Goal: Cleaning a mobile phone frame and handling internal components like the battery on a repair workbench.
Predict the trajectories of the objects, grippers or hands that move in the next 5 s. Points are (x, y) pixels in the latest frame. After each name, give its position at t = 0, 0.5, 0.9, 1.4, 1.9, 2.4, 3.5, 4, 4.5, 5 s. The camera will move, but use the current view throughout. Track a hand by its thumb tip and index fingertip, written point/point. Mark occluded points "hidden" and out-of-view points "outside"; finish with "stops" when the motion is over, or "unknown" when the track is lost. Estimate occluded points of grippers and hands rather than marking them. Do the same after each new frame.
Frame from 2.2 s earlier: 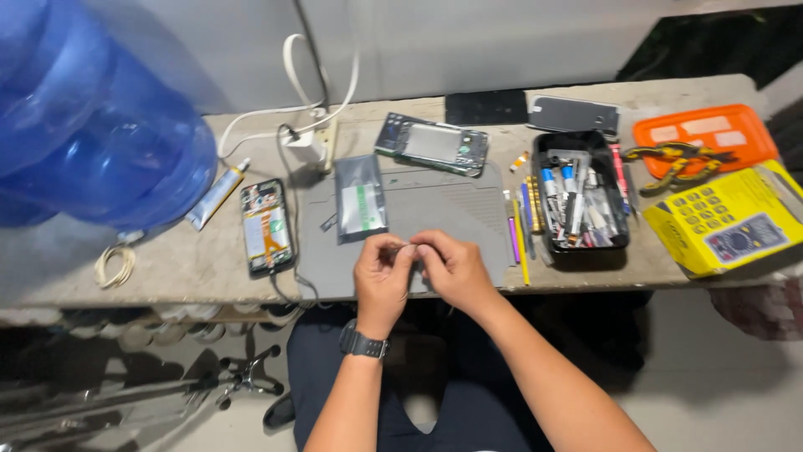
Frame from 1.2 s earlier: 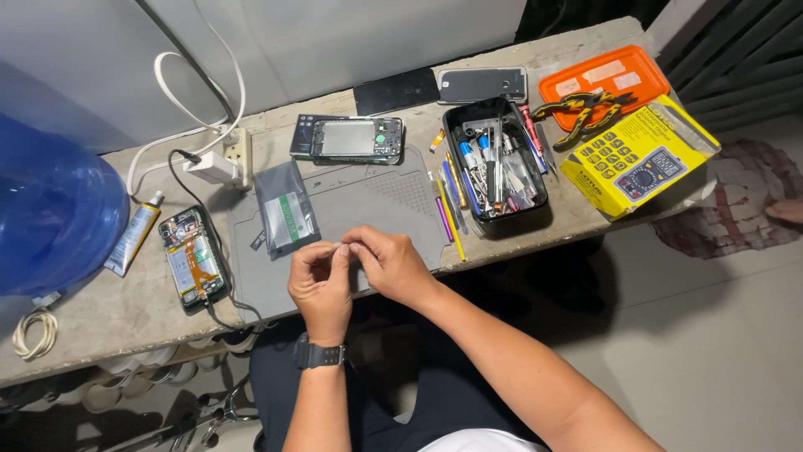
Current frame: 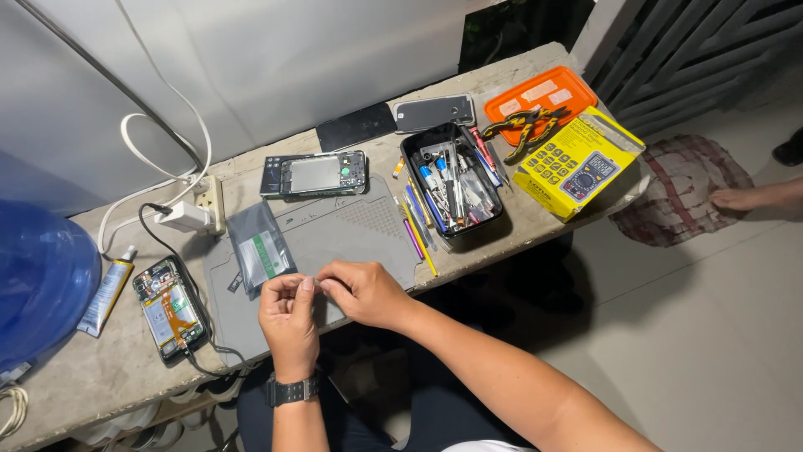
left hand: (307, 281)/(300, 283) (352, 274)/(345, 278) (392, 272)/(383, 254) (360, 265)/(355, 252) stops
right hand: (325, 284)/(319, 285) (369, 276)/(358, 276) (402, 283)/(392, 279) (476, 185)/(485, 173) (461, 196)/(458, 196) (430, 230)/(423, 220) (434, 235)/(432, 235) (449, 242)/(434, 237) (389, 284)/(384, 257) (398, 265)/(398, 246)

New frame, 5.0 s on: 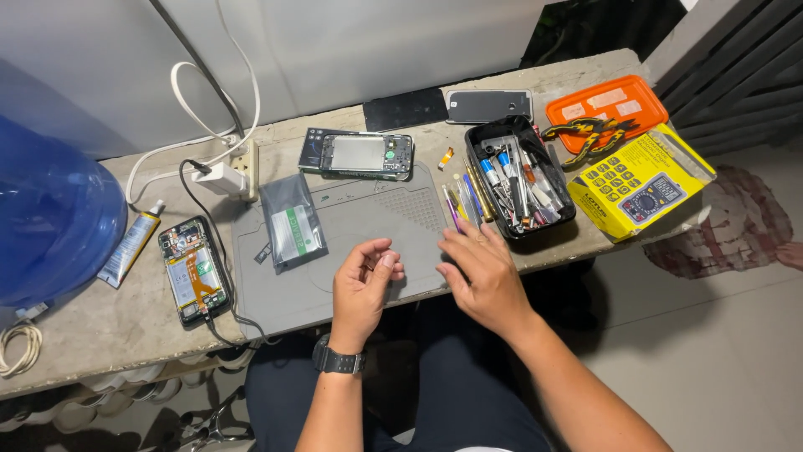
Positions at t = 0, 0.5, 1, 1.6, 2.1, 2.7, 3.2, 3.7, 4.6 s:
small clear plastic strip: (489, 241) (489, 241) (489, 241) (489, 241) hidden hidden (434, 239) (392, 249) (391, 254)
right hand: (436, 264)/(438, 244) (420, 301)/(418, 298) (422, 298)/(418, 298) (418, 295)/(416, 298) (482, 265)/(486, 246) (463, 269)/(482, 246) (447, 255)/(437, 251) (409, 245)/(398, 244) (408, 243)/(398, 243)

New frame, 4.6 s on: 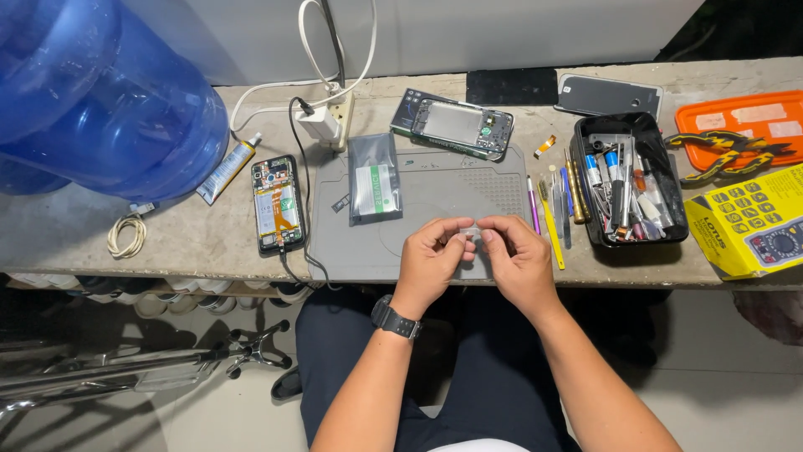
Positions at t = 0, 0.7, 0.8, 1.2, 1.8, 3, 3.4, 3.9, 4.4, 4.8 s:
small clear plastic strip: (470, 234) (473, 235) (474, 234) (474, 234) (476, 236) (551, 131) (541, 139) (530, 147) stops
right hand: (491, 227)/(480, 224) (492, 227)/(482, 224) (493, 226)/(483, 221) (493, 229)/(483, 227) (494, 225)/(482, 235) (556, 130)/(562, 120) (546, 148)/(541, 145) (476, 245)/(467, 243) (483, 248)/(473, 245) (733, 217)/(727, 211)

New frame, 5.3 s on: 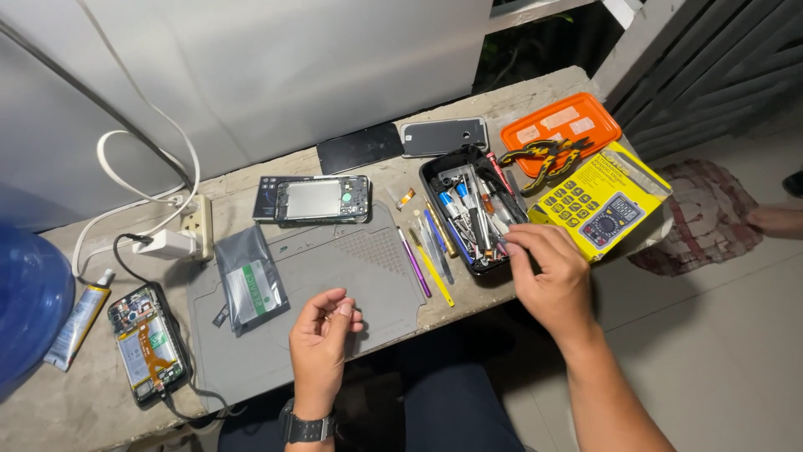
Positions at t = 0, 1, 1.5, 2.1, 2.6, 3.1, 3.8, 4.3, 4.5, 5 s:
black phone frame with silver plate: (319, 198) (319, 198) (319, 198) (319, 198) (316, 212) (341, 332) (356, 326) (353, 327) (347, 326) (344, 327)
yellow toothbrush: (434, 271) (434, 271) (434, 271) (434, 271) (434, 271) (434, 271) (434, 271) (417, 289) (409, 298) (400, 330)
left hand: (346, 307)/(345, 293) (370, 304)/(365, 305) (300, 371)/(302, 361) (296, 368)/(302, 360) (296, 365)/(302, 357) (329, 372)/(278, 330) (346, 365)/(308, 316) (343, 371)/(302, 320) stops
right hand: (513, 239)/(506, 237) (361, 351)/(356, 352) (343, 325)/(337, 326) (330, 260)/(323, 245) (341, 226)/(344, 228) (375, 338)/(375, 342) (410, 243)/(428, 241) (411, 225)/(416, 223) (387, 262)/(400, 265) (381, 350)/(380, 318)

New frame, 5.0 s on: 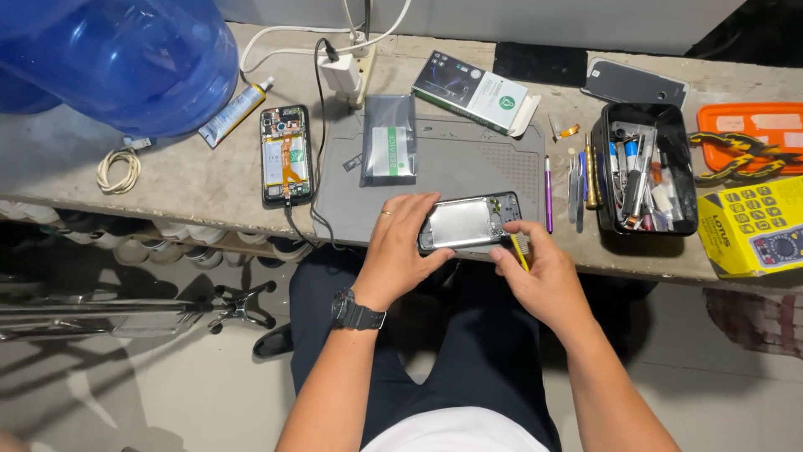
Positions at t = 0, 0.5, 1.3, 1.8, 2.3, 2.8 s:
black phone frame with silver plate: (468, 222) (480, 206) (443, 240) (448, 224) (454, 227) (457, 224)
yellow toothbrush: (518, 249) (513, 268) (480, 231) (525, 233) (487, 236) (489, 221)
left hand: (449, 255)/(437, 194) (475, 249)/(439, 197) (410, 175)/(431, 159) (423, 168)/(434, 153) (433, 171)/(437, 160) (438, 172)/(442, 162)
right hand: (496, 257)/(505, 230) (492, 230)/(486, 236) (461, 233)/(451, 223) (527, 237)/(511, 215) (495, 246)/(485, 235) (491, 227)/(484, 217)

